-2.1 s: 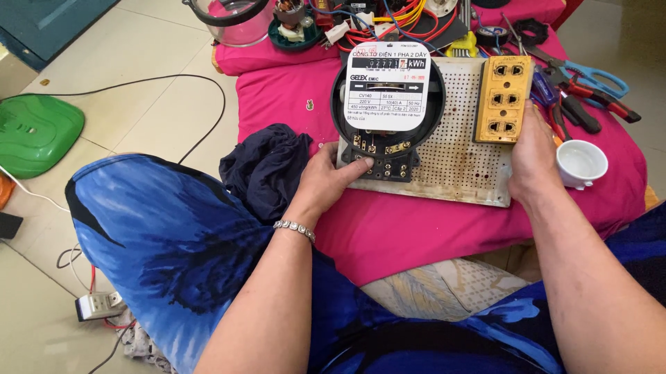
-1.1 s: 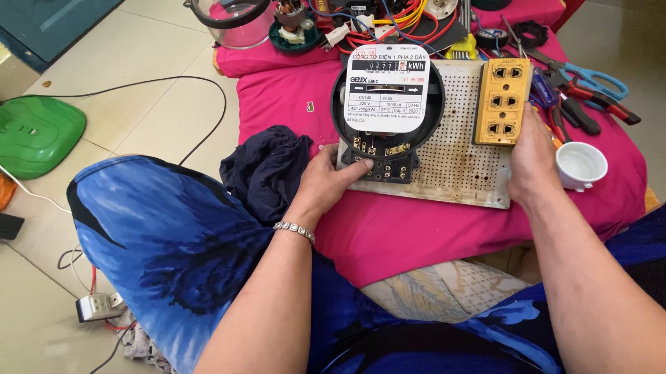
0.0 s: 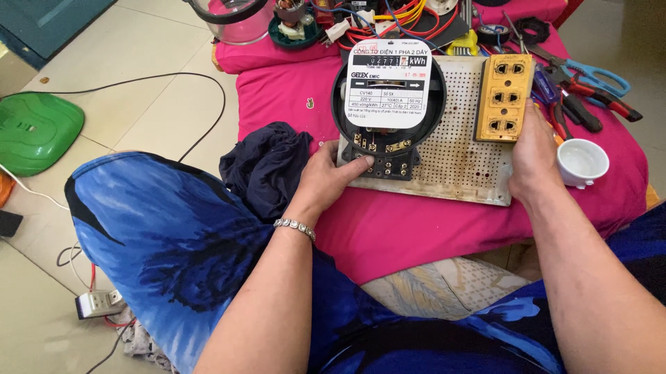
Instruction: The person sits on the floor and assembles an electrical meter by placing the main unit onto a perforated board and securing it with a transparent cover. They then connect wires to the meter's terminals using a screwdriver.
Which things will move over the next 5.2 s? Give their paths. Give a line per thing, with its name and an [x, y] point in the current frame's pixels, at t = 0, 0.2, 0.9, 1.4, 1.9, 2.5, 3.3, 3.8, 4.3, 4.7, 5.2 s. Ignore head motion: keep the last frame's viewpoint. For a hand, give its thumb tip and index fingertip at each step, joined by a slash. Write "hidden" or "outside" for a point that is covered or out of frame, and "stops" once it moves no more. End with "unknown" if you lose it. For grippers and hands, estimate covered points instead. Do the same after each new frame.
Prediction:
black electric meter with white faceplate: [388, 105] [388, 104] [388, 104] [388, 104] [389, 104] [390, 103] [390, 103] [387, 103] [360, 108] [364, 117] [347, 121]
perforated board with yellow socket: [441, 137] [442, 136] [442, 137] [442, 138] [443, 137] [443, 137] [443, 136] [436, 136] [414, 142] [418, 146] [403, 153]
left hand: [369, 160]/[355, 149] [371, 159]/[353, 148] [369, 159]/[353, 148] [370, 159]/[353, 148] [370, 159]/[355, 147] [370, 159]/[353, 147] [371, 159]/[356, 148] [367, 161]/[352, 147] [347, 162]/[338, 162] [353, 168]/[343, 175] [344, 176]/[322, 182]
right hand: [530, 99]/[505, 99] [531, 99]/[507, 96] [531, 99]/[507, 99] [531, 99]/[505, 103] [531, 98]/[505, 99] [532, 99]/[510, 97] [530, 98]/[509, 98] [509, 94]/[496, 98] [482, 101]/[467, 114] [488, 103]/[475, 116] [469, 114]/[456, 127]

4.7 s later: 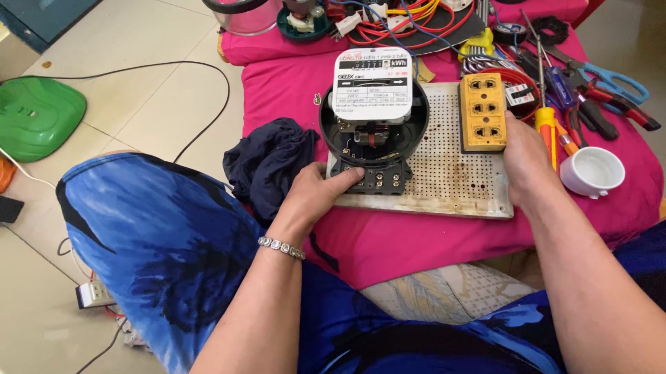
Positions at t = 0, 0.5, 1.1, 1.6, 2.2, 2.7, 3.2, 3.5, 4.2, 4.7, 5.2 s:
black electric meter with white faceplate: [374, 118] [354, 122] [354, 127] [357, 125] [367, 125] [364, 132] [362, 134] [361, 135] stops
perforated board with yellow socket: [427, 151] [410, 156] stops
left hand: [361, 171]/[349, 177] [351, 178]/[327, 182] [351, 179]/[324, 183] [350, 180]/[321, 188] [316, 131]/[326, 173] [300, 137]/[310, 174] [307, 135]/[311, 178] [309, 133]/[313, 178] [317, 148]/[315, 163] [316, 145]/[315, 157] [309, 146]/[320, 164]
right hand: [501, 108]/[486, 120] [480, 118]/[466, 131] [483, 126]/[478, 132] [387, 133]/[408, 130] [400, 147]/[399, 151] [396, 153]/[395, 149] [395, 154]/[399, 144] [394, 154]/[397, 143] [389, 156]/[395, 146] [417, 148]/[414, 149] [396, 195]/[411, 148]

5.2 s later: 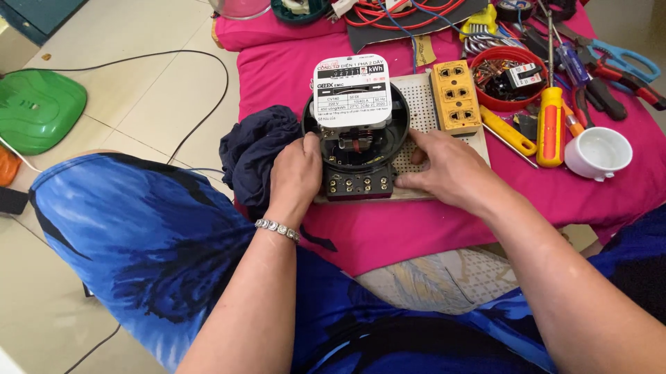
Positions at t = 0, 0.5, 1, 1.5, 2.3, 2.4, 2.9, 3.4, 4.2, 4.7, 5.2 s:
left hand: [304, 134]/[316, 153] [308, 132]/[315, 151] [308, 133]/[317, 153] [294, 125]/[312, 157] [322, 178]/[313, 166] [321, 177]/[312, 165] [319, 178]/[314, 166] [321, 177]/[317, 171] [323, 176]/[315, 163] stops
right hand: [393, 182]/[410, 134] [394, 178]/[409, 132] [394, 178]/[411, 133] [408, 189]/[409, 142] [424, 184]/[422, 154] [427, 185]/[423, 152] [427, 181]/[422, 151] [459, 170]/[446, 150] [478, 175]/[484, 170] stops

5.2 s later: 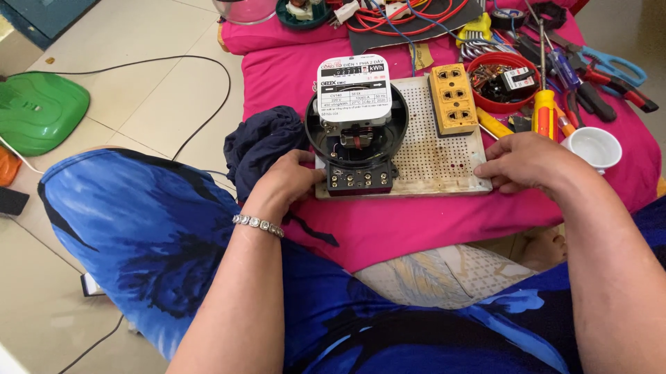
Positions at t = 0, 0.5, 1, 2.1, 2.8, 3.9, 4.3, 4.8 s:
left hand: [325, 173]/[316, 162] [325, 173]/[315, 161] [325, 173]/[316, 162] [325, 173]/[318, 163] [325, 173]/[316, 162] [325, 173]/[316, 163] [325, 172]/[316, 162] [307, 164]/[317, 159]
right hand: [476, 173]/[483, 167] [475, 173]/[482, 167] [476, 172]/[482, 166] [476, 173]/[483, 168] [475, 172]/[483, 167] [474, 166]/[483, 152] [475, 151]/[489, 132] [472, 155]/[478, 143]

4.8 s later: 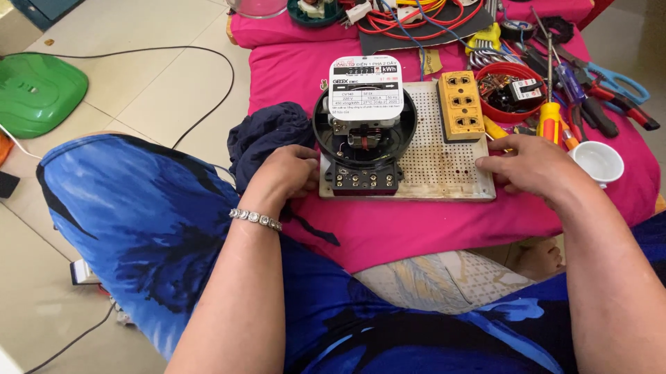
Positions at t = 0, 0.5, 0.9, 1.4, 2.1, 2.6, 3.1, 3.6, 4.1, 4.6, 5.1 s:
left hand: [312, 162]/[323, 158] [328, 167]/[326, 162] [331, 174]/[322, 159] [330, 172]/[319, 158] [332, 171]/[320, 155] [331, 174]/[324, 158] [335, 176]/[326, 160] [327, 177]/[316, 158] [330, 178]/[317, 163] [329, 178]/[319, 164] [332, 172]/[323, 161]
right hand: [478, 162]/[484, 151] [473, 165]/[480, 156] [474, 167]/[481, 159] [474, 161]/[487, 142] [466, 156]/[484, 143] [468, 156]/[485, 143] [473, 159]/[487, 147] [481, 163]/[491, 152] [479, 161]/[484, 152] [479, 162]/[483, 151] [485, 154]/[501, 149]

